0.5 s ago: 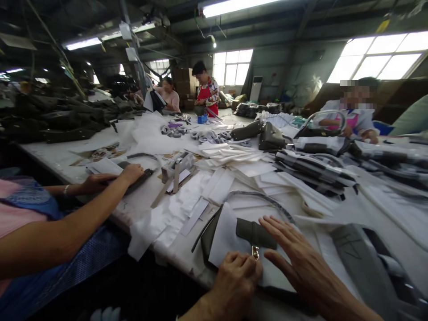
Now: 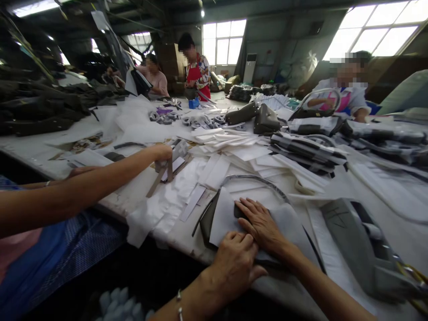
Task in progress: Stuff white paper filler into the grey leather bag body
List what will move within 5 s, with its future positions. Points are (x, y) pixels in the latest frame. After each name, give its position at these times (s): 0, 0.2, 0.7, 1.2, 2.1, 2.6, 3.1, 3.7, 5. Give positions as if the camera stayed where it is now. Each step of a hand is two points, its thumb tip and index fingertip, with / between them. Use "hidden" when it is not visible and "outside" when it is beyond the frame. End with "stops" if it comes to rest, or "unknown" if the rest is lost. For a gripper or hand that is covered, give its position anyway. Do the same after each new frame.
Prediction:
small clear packet with brown card: (207, 196) (207, 196) (207, 196) (207, 196) (205, 194) hidden hidden (204, 194) (219, 196)
left hand: (267, 276)/(258, 251) (269, 278)/(259, 248) (271, 296)/(260, 258) (262, 267)/(261, 247) (207, 205)/(209, 205) (207, 205)/(206, 207) (207, 202)/(208, 204) (197, 202)/(198, 199) (216, 202)/(218, 198)
right hand: (239, 219)/(234, 203) (241, 216)/(237, 201) (214, 201)/(212, 190) (213, 201)/(213, 188) (223, 203)/(221, 199) (225, 214)/(218, 208) (217, 221)/(212, 215) (214, 217)/(213, 216) (220, 200)/(217, 201)

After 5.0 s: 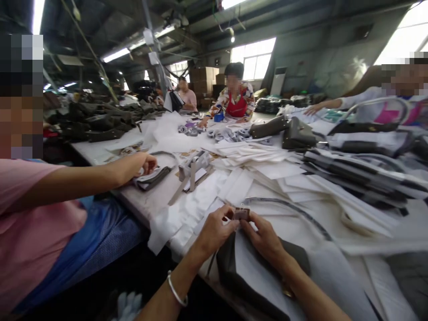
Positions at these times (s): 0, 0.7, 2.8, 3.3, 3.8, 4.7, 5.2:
small clear packet with brown card: (241, 214) (240, 202) hidden hidden (216, 207) stops
rolled strap wrapped in white: hidden hidden hidden (212, 139) (241, 115) (259, 186) (261, 186)
left hand: (238, 220)/(241, 216) (236, 195)/(234, 190) (227, 136)/(225, 136) (219, 142)/(217, 139) (238, 128)/(237, 121) (266, 193)/(264, 182) (280, 250)/(293, 223)
right hand: (243, 219)/(240, 219) (248, 214)/(250, 196) unknown

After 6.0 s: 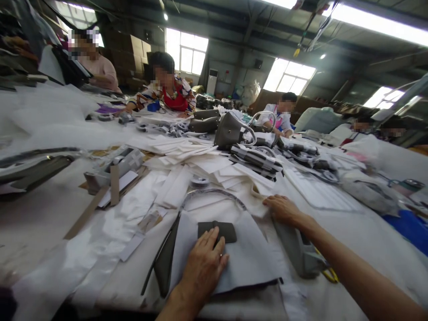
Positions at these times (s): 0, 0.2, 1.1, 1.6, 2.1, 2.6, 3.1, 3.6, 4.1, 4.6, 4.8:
white rectangular foam pad: (263, 192) (262, 197) (220, 246) (217, 253) (217, 260) (222, 260) stops
left hand: (223, 254)/(226, 240) (224, 254)/(226, 240) (180, 261)/(184, 253) (160, 250)/(161, 254) (200, 284)/(190, 261) (184, 291)/(190, 273) (158, 281)/(183, 258) (211, 288)/(220, 265) (217, 294)/(222, 267) (218, 283)/(222, 263) (225, 280)/(226, 257)
right hand: (276, 211)/(263, 206) (273, 199)/(268, 198) (224, 270)/(216, 244) (214, 279)/(207, 256) (220, 281)/(209, 265) (220, 283)/(210, 263) (214, 291)/(209, 266) (230, 304)/(220, 263) (239, 291)/(220, 269) (233, 285)/(218, 261) (236, 281)/(217, 259)

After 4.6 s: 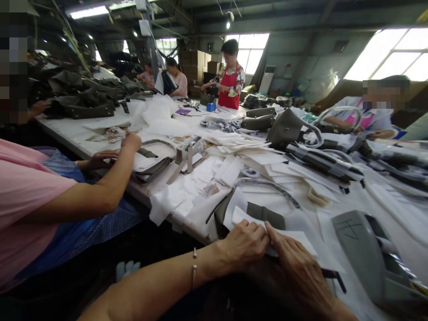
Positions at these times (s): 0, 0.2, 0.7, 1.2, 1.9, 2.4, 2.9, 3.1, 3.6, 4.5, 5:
left hand: (265, 245)/(269, 233) (271, 247)/(274, 231) (270, 250)/(272, 237) (270, 248)/(272, 237) (274, 249)/(272, 240) (270, 250)/(272, 239) (266, 246)/(273, 238) (268, 249)/(276, 238) (272, 248)/(272, 241) (116, 161)/(127, 166) (158, 191)/(163, 193)
right hand: (279, 252)/(268, 227) (283, 253)/(267, 226) (246, 190)/(246, 193) (227, 186)/(223, 172) (245, 170)/(246, 173) (211, 186)/(216, 185) (214, 176)/(218, 179) (214, 177)/(216, 181) (216, 181)/(216, 180) (207, 160)/(204, 161) (210, 160)/(207, 156)

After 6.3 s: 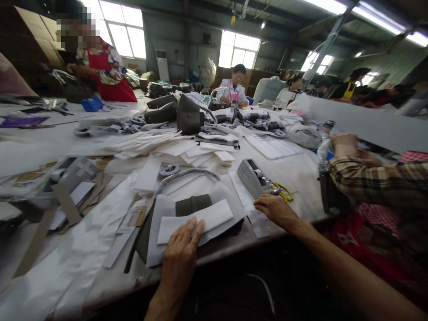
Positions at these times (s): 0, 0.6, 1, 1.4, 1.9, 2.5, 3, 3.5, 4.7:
long thin white paper strip: (246, 196) (246, 196) (246, 196) (251, 204) (255, 210) (253, 206) (253, 207) (254, 210) (259, 210)
left hand: (185, 243)/(203, 221) (187, 246)/(203, 222) (187, 249)/(204, 223) (193, 242)/(208, 219) (200, 236)/(208, 222) stops
right hand: (256, 206)/(253, 206) (266, 230)/(262, 229) (264, 233)/(260, 236) (263, 232)/(268, 232) (275, 221)/(278, 225) (267, 220)/(273, 224) (264, 228)/(269, 231) (267, 229)/(266, 231) (281, 214)/(290, 216)

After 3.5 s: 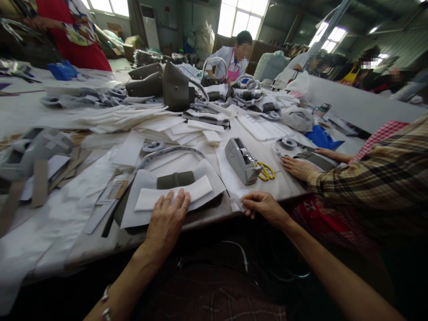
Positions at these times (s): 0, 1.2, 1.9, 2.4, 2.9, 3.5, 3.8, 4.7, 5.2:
grey leather handbag with white sheet under its flap: (175, 193) (175, 193) (175, 193) (175, 193) (175, 193) (175, 193) (175, 193) (155, 190) (159, 188)
white rectangular foam pad: (175, 194) (175, 194) (175, 194) (175, 194) (175, 194) (175, 194) (175, 194) (143, 195) (158, 191)
long thin white paper strip: (233, 185) (236, 185) (230, 234) (215, 211) (208, 201) (200, 183) (189, 183) (174, 187) (180, 196)
right hand: (242, 201)/(242, 203) (254, 187)/(263, 189) outside unknown

